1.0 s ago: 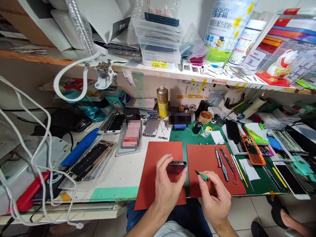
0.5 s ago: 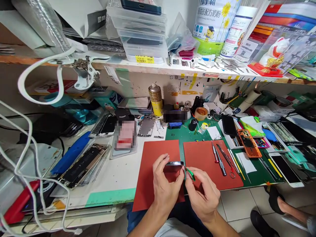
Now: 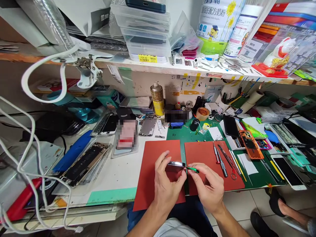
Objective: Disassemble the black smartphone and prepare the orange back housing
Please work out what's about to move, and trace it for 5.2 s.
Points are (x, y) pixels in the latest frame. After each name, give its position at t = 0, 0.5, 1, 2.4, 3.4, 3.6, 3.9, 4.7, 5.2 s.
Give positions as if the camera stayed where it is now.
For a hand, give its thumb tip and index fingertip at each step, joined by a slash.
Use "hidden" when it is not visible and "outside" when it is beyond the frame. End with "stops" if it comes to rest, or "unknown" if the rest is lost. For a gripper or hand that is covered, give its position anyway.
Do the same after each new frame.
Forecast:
black smartphone: (175, 167) (176, 167) (175, 167) (179, 168) (177, 166) (176, 164) (175, 165) (173, 160) (176, 160)
green-handled pry blade: (192, 169) (192, 171) (190, 172) (184, 168) (196, 173) (195, 172) (193, 171) stops
left hand: (181, 167)/(170, 157) (182, 168)/(173, 160) (181, 170)/(178, 170) (184, 173)/(180, 171) (182, 169)/(177, 166) (181, 168)/(177, 167) (181, 169)/(177, 168) (168, 169)/(174, 161) (169, 167)/(173, 159)
right hand: (193, 172)/(190, 170) (197, 174)/(189, 173) (195, 175)/(188, 175) (189, 172)/(181, 170) (199, 175)/(194, 173) (197, 175)/(192, 175) (196, 175)/(191, 174) (193, 175)/(190, 173) (193, 172)/(188, 170)

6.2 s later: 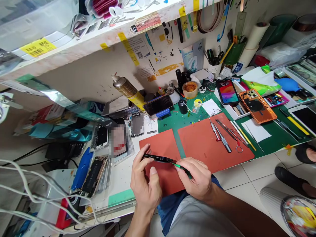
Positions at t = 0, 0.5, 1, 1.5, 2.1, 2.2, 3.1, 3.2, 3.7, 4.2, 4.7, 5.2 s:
black smartphone: (159, 159) (160, 159) (159, 159) (159, 159) (157, 158) (156, 158) (160, 151) (161, 156) (155, 170) (151, 167) stops
green-handled pry blade: (182, 168) (182, 168) (180, 167) (179, 165) (179, 165) (182, 167) (167, 166) (169, 167) (181, 177) (160, 179) (161, 176) (164, 178)
left hand: (152, 166)/(154, 160) (152, 167)/(154, 160) (152, 168)/(154, 161) (156, 167)/(154, 160) (170, 162)/(155, 159) (171, 160)/(155, 159) unknown
right hand: (181, 165)/(175, 166) (182, 165)/(176, 166) (182, 166)/(175, 167) (183, 166)/(176, 165) (183, 168)/(177, 167) (184, 168)/(179, 168) (166, 170)/(165, 165) (167, 172)/(162, 165) (183, 180)/(177, 180) (164, 180)/(155, 182) (165, 178)/(154, 183) (168, 179)/(159, 181)

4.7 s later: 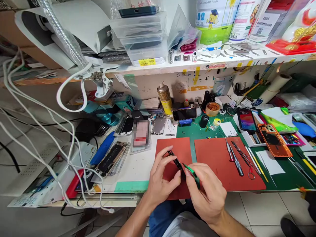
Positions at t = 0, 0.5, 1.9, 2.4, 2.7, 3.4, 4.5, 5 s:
black smartphone: (176, 163) (175, 164) (175, 166) (169, 170) (171, 175) (191, 172) stops
green-handled pry blade: (190, 170) (186, 175) (189, 183) (193, 181) (196, 177) (209, 174) (211, 159) (209, 158)
left hand: (176, 168)/(177, 158) (173, 162)/(171, 154) (172, 162)/(172, 154) (167, 171)/(164, 163) (163, 190)/(160, 170) (179, 184)/(187, 169) stops
right hand: (191, 173)/(186, 172) (188, 177)/(183, 175) (192, 185)/(186, 183) (191, 180)/(189, 185) (195, 178)/(195, 180) (207, 175)/(208, 176) (209, 159)/(207, 159) (208, 158)/(206, 159)

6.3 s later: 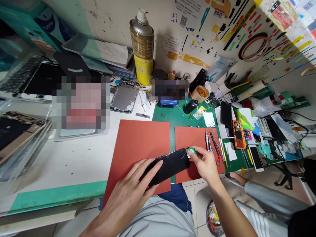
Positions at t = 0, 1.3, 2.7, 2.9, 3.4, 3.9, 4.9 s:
green-handled pry blade: (192, 151) (192, 156) (194, 159) stops
right hand: (188, 150)/(186, 150) (191, 156)/(188, 155) (190, 158)/(189, 158) stops

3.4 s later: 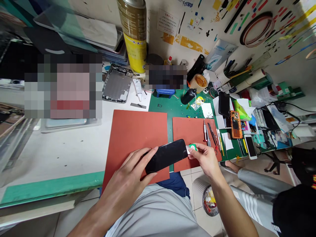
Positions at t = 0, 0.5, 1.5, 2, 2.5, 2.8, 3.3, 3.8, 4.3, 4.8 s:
black smartphone: (166, 156) (166, 156) (166, 156) (166, 156) (156, 148) (147, 146) (148, 143) (149, 145) stops
green-handled pry blade: (192, 148) (191, 150) (191, 150) (197, 152) (187, 158) (178, 161) (167, 160) (165, 163) (165, 160) (165, 164)
left hand: (153, 167)/(157, 148) (153, 167)/(157, 147) (153, 167)/(156, 148) (152, 167)/(159, 149) (150, 147)/(139, 118) (141, 128)/(135, 119) (138, 126)/(136, 119) (141, 128)/(139, 119) (140, 128)/(138, 120) (143, 131)/(140, 121)
right hand: (188, 147)/(187, 148) (189, 150)/(187, 150) (189, 149)/(188, 148) (196, 151)/(193, 151) (186, 159)/(181, 159) (174, 164)/(171, 161) (166, 164)/(164, 159) (165, 164)/(162, 162) (164, 162)/(161, 159) (165, 166)/(158, 165)

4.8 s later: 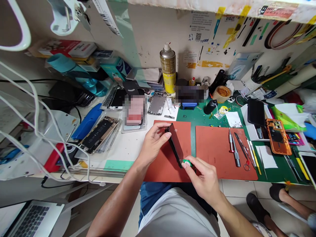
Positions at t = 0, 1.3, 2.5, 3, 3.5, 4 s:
black smartphone: (175, 145) (162, 139) (162, 141) (161, 142) (163, 141) (165, 141)
green-handled pry blade: (186, 163) (161, 162) (159, 167) (159, 166) (168, 163) (174, 161)
small black dispenser bottle: (210, 107) hidden (161, 180) (205, 152) (211, 107) (203, 108)
left hand: (170, 133)/(169, 126) (141, 122)/(154, 118) (142, 124)/(154, 121) (141, 124)/(154, 120) (144, 126)/(156, 121) (151, 128)/(161, 123)

